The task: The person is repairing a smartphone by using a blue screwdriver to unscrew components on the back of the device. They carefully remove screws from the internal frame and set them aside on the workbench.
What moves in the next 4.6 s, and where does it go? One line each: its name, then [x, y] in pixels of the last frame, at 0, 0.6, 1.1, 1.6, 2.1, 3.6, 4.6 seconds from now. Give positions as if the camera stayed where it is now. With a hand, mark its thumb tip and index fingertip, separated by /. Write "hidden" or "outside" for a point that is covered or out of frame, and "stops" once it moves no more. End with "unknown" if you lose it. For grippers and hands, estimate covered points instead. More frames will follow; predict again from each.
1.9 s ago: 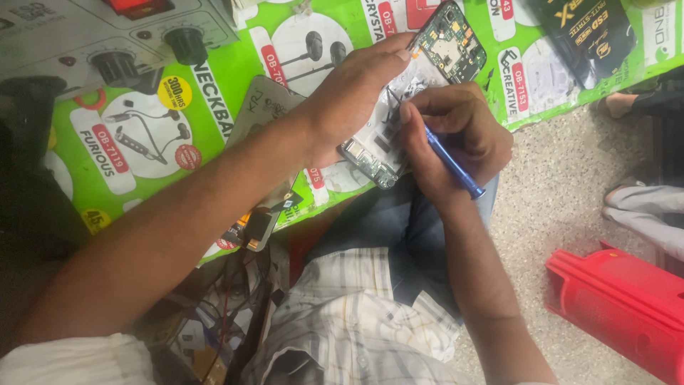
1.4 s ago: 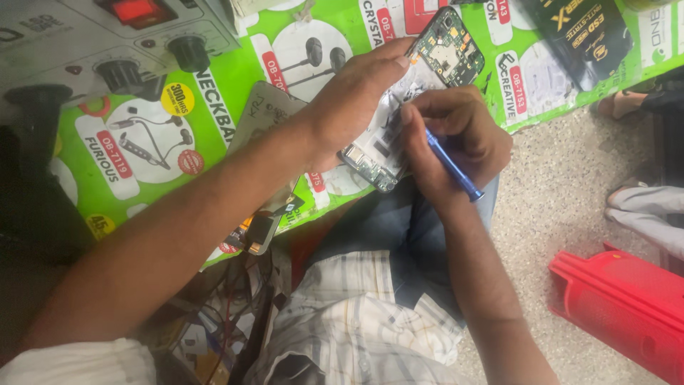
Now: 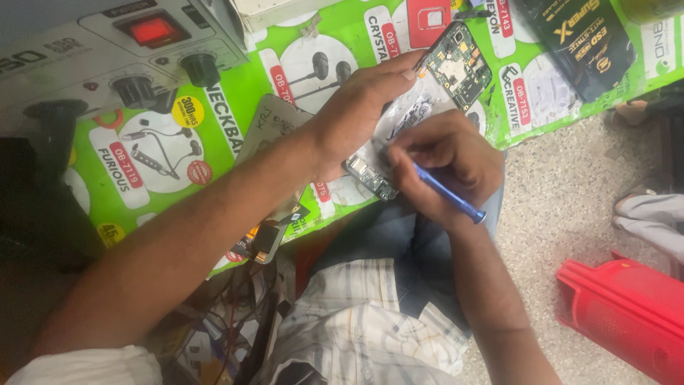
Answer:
blue screwdriver: [433, 183] [434, 181] [435, 183] [432, 184] [444, 182] [448, 178] [473, 161]
left hand: [411, 77]/[441, 52] [409, 78]/[441, 54] [411, 77]/[440, 53] [412, 76]/[445, 55] [413, 76]/[441, 53] [407, 77]/[444, 54] [417, 79]/[457, 53]
right hand: [393, 148]/[433, 166] [392, 147]/[428, 166] [394, 147]/[430, 167] [393, 147]/[429, 167] [403, 135]/[433, 158] [414, 125]/[445, 150] [452, 108]/[468, 134]

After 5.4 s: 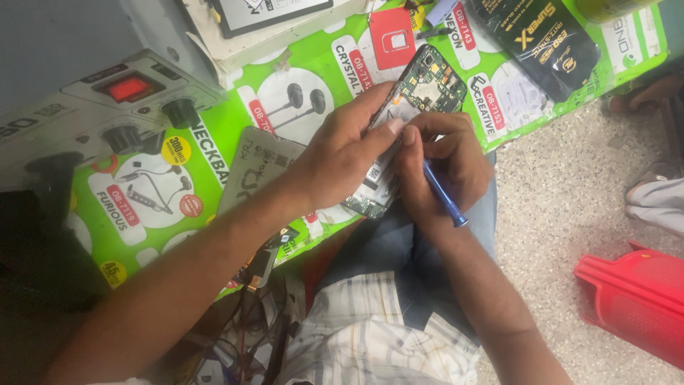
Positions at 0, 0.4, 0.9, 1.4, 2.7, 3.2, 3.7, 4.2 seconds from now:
opened smartphone with exposed circuit board: [402, 130] [402, 131] [402, 133] [404, 132] [407, 132] [402, 124] [403, 115] [406, 115]
blue screwdriver: [433, 180] [432, 180] [436, 182] [434, 184] [448, 178] [488, 168] [452, 163] [450, 169]
left hand: [398, 122]/[416, 88] [401, 123]/[407, 91] [396, 129]/[411, 99] [401, 127]/[409, 98] [401, 131]/[407, 92] [378, 130]/[411, 80] [376, 130]/[405, 75] [382, 135]/[412, 77]
right hand: [407, 125]/[428, 150] [408, 126]/[427, 151] [407, 128]/[430, 153] [410, 129]/[429, 153] [433, 131]/[440, 152] [480, 131]/[482, 138] [416, 141]/[441, 141] [407, 143]/[440, 148]

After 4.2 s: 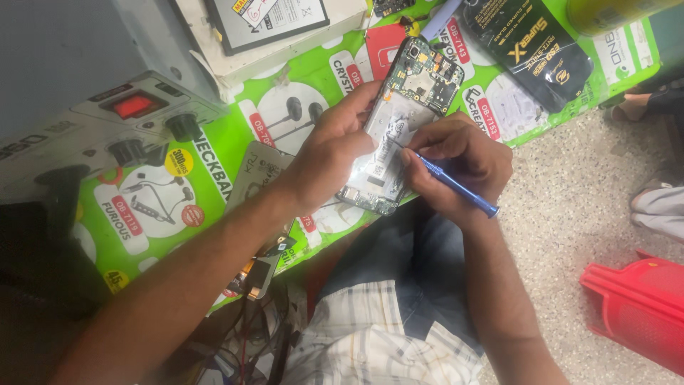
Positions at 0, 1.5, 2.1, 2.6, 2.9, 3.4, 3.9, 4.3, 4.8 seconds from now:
left hand: [377, 146]/[405, 89] [391, 143]/[396, 95] [391, 147]/[398, 89] [388, 156]/[395, 91] [389, 155]/[391, 88] [393, 147]/[397, 91] [398, 150]/[399, 92] stops

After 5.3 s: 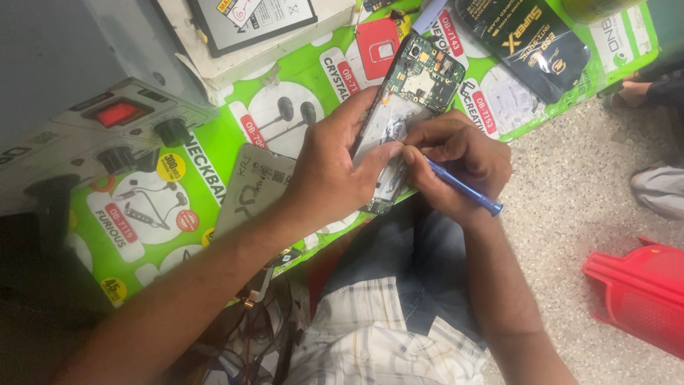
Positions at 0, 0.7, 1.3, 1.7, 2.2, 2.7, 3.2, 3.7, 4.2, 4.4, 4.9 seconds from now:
opened smartphone with exposed circuit board: [405, 122] [406, 128] stops
left hand: [397, 147]/[397, 97] [397, 151]/[397, 101] [396, 156]/[396, 98] [397, 159]/[396, 100] [397, 153]/[397, 98] [397, 154]/[398, 99] [399, 152]/[398, 101] [400, 155]/[398, 104] [401, 154]/[400, 104] [400, 160]/[397, 106] [401, 152]/[399, 101]

